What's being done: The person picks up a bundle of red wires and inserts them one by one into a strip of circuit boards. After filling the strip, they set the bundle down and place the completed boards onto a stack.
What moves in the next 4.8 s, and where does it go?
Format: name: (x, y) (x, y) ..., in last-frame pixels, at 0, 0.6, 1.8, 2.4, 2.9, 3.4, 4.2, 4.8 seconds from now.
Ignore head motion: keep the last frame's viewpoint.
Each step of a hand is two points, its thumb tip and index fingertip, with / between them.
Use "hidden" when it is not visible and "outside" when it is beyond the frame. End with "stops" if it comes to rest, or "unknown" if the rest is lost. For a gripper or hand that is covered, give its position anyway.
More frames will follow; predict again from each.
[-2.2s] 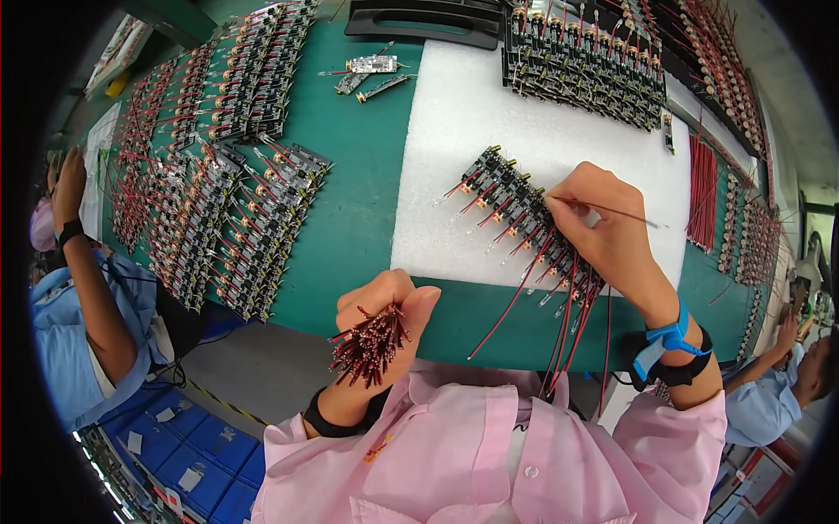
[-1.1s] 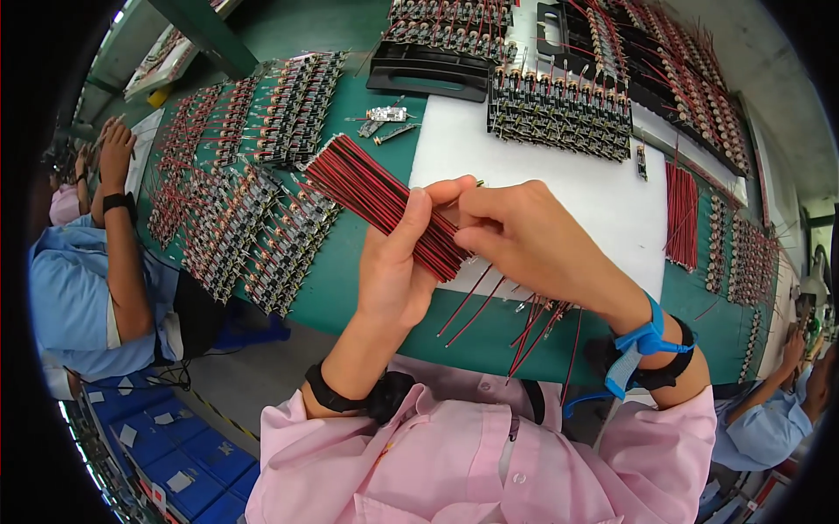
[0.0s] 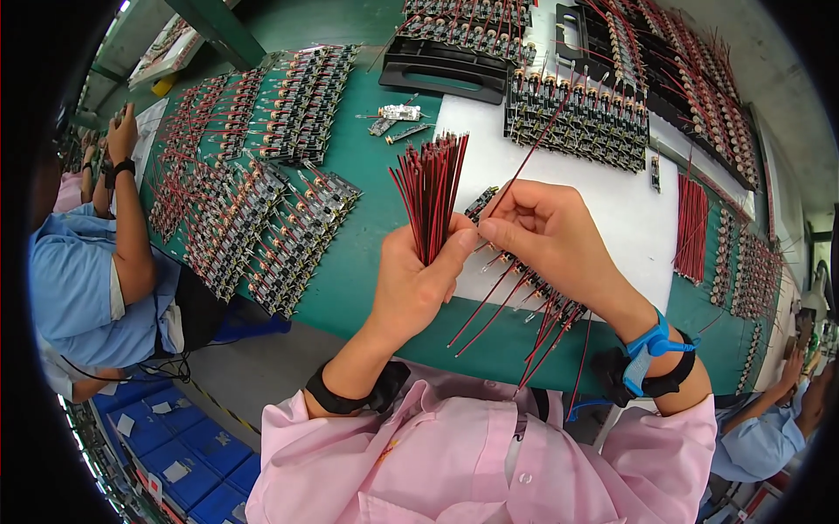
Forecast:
bundle of red wires: (430, 203) (351, 304) (368, 326) (369, 327) (371, 328) (366, 331) (350, 309) (339, 292)
single red wire: (531, 151) (562, 145) (583, 162) (579, 165) (576, 167) (570, 184) (557, 180) (483, 286)
left hand: (472, 233)/(474, 241) (410, 293)/(406, 305) (431, 304)/(413, 313) stops
right hand: (484, 226)/(490, 228) (523, 210)/(535, 215) (535, 216)/(544, 222) (537, 216)/(548, 221) (535, 218)/(547, 222) (537, 219)/(544, 218) (539, 221)/(541, 217) (537, 233)/(534, 224)

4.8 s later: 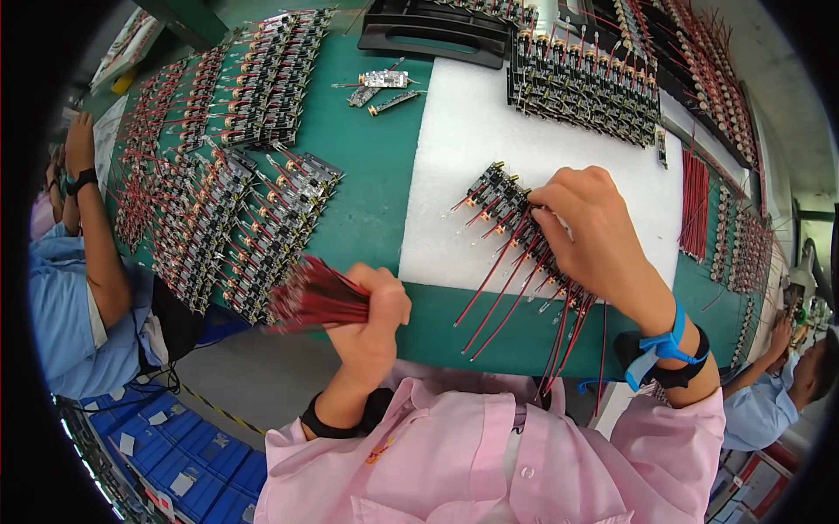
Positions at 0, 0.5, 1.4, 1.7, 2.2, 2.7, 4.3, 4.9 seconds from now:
bundle of red wires: (328, 297) (354, 202) (382, 181) (390, 192) (398, 210) (341, 327) hidden (345, 336)
single red wire: (489, 274) (478, 298) (491, 63) (490, 80) (501, 115) (563, 107) (575, 114) (578, 125)
left hand: (387, 280)/(387, 302) (366, 171)/(414, 167) (453, 201)/(457, 204) (458, 217)/(453, 216) (452, 224)/(450, 232) (411, 294)/(394, 306) unknown
right hand: (546, 213)/(545, 204) (494, 203)/(501, 204) (470, 178)/(482, 191) (469, 197)/(478, 205) (467, 214)/(480, 220) (533, 178)/(542, 185) (533, 178)/(544, 185) (535, 180)/(549, 185)

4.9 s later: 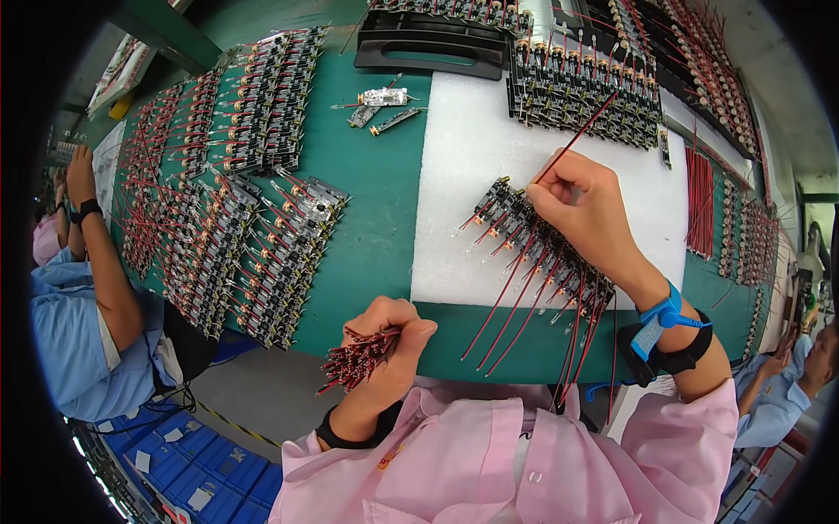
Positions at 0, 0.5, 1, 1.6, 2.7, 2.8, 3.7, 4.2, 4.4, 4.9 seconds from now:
bundle of red wires: (361, 356) (363, 357) (344, 320) (320, 266) (299, 242) (230, 279) (207, 348) (115, 442) (319, 252) (332, 397)
single red wire: (579, 132) (582, 160) (564, 202) (498, 301) (494, 326) stops
single red wire: hidden hidden hidden hidden (422, 115) (443, 154) (395, 269) (481, 163) (465, 239) (592, 222)
right hand: (539, 191)/(554, 195) (537, 194)/(542, 193) (539, 198)/(542, 195) (544, 213)/(540, 206) (493, 173)/(495, 191) (512, 151)/(510, 171) (482, 235)/(480, 249) (559, 165)/(557, 178) (517, 251)/(518, 244) (613, 114)/(599, 132)

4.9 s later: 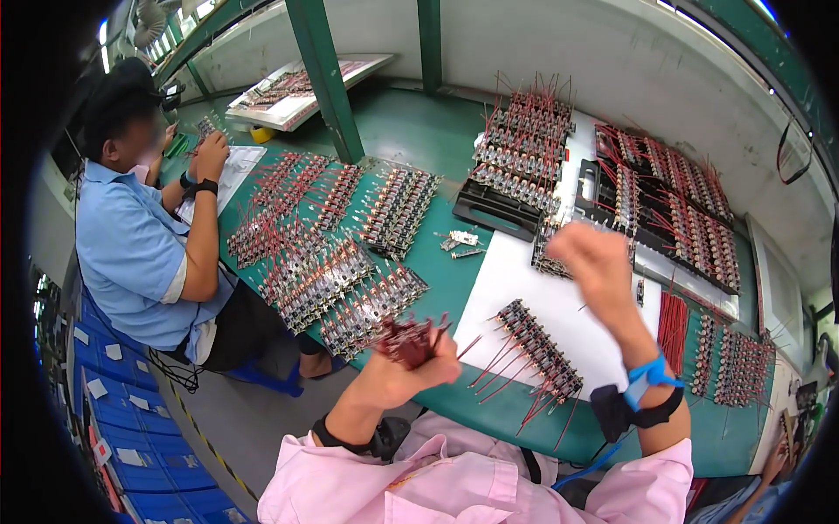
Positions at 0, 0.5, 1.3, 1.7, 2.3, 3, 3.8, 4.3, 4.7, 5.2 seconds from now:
bundle of red wires: (410, 343) (350, 326) (345, 298) (371, 290) (424, 304) (402, 336) (416, 331) (424, 323) (428, 326) (381, 343)
single red wire: (541, 297) (588, 300) (462, 344) (473, 336) (502, 273) (466, 296) (487, 279) (517, 274) (500, 272) (568, 263)
left hand: (453, 360)/(440, 368) (396, 318)/(395, 335) (353, 293)/(390, 322) (364, 280)/(402, 310) (474, 330)/(476, 327) (451, 346)/(439, 358) (462, 348)/(455, 358) (469, 340)/(469, 335) (469, 339)/(466, 339) (423, 338)/(410, 358)
right hand: (551, 254)/(551, 263) (571, 243)/(556, 261) (459, 357)/(468, 355) (454, 350)/(472, 355) (512, 239)/(481, 272) (542, 218)/(524, 238) (495, 315)/(493, 323) (491, 320)/(495, 328) (484, 339)/(490, 338) (540, 307)/(548, 314)

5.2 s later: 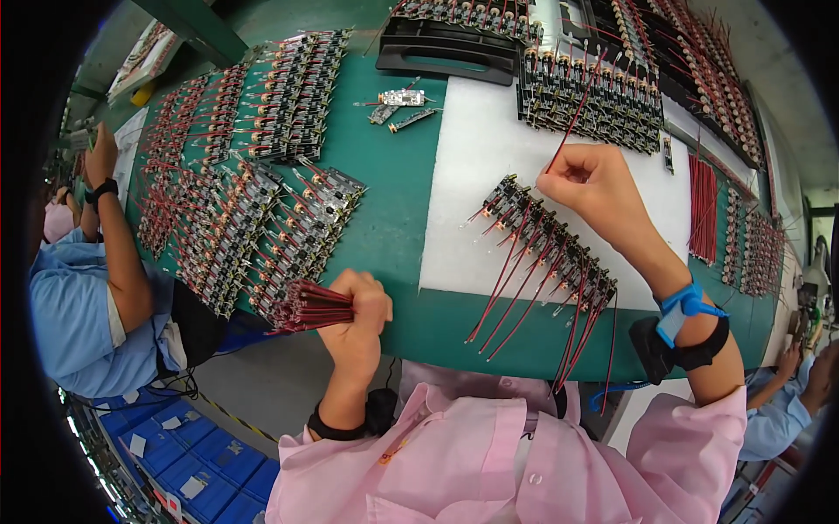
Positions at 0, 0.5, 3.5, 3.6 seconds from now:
bundle of red wires: (317, 308) (305, 328) (314, 323) hidden
left hand: (374, 279)/(367, 311) (351, 302)/(367, 321) (356, 309)/(373, 319) unknown
right hand: (542, 184)/(555, 192) (527, 178)/(538, 187) stops

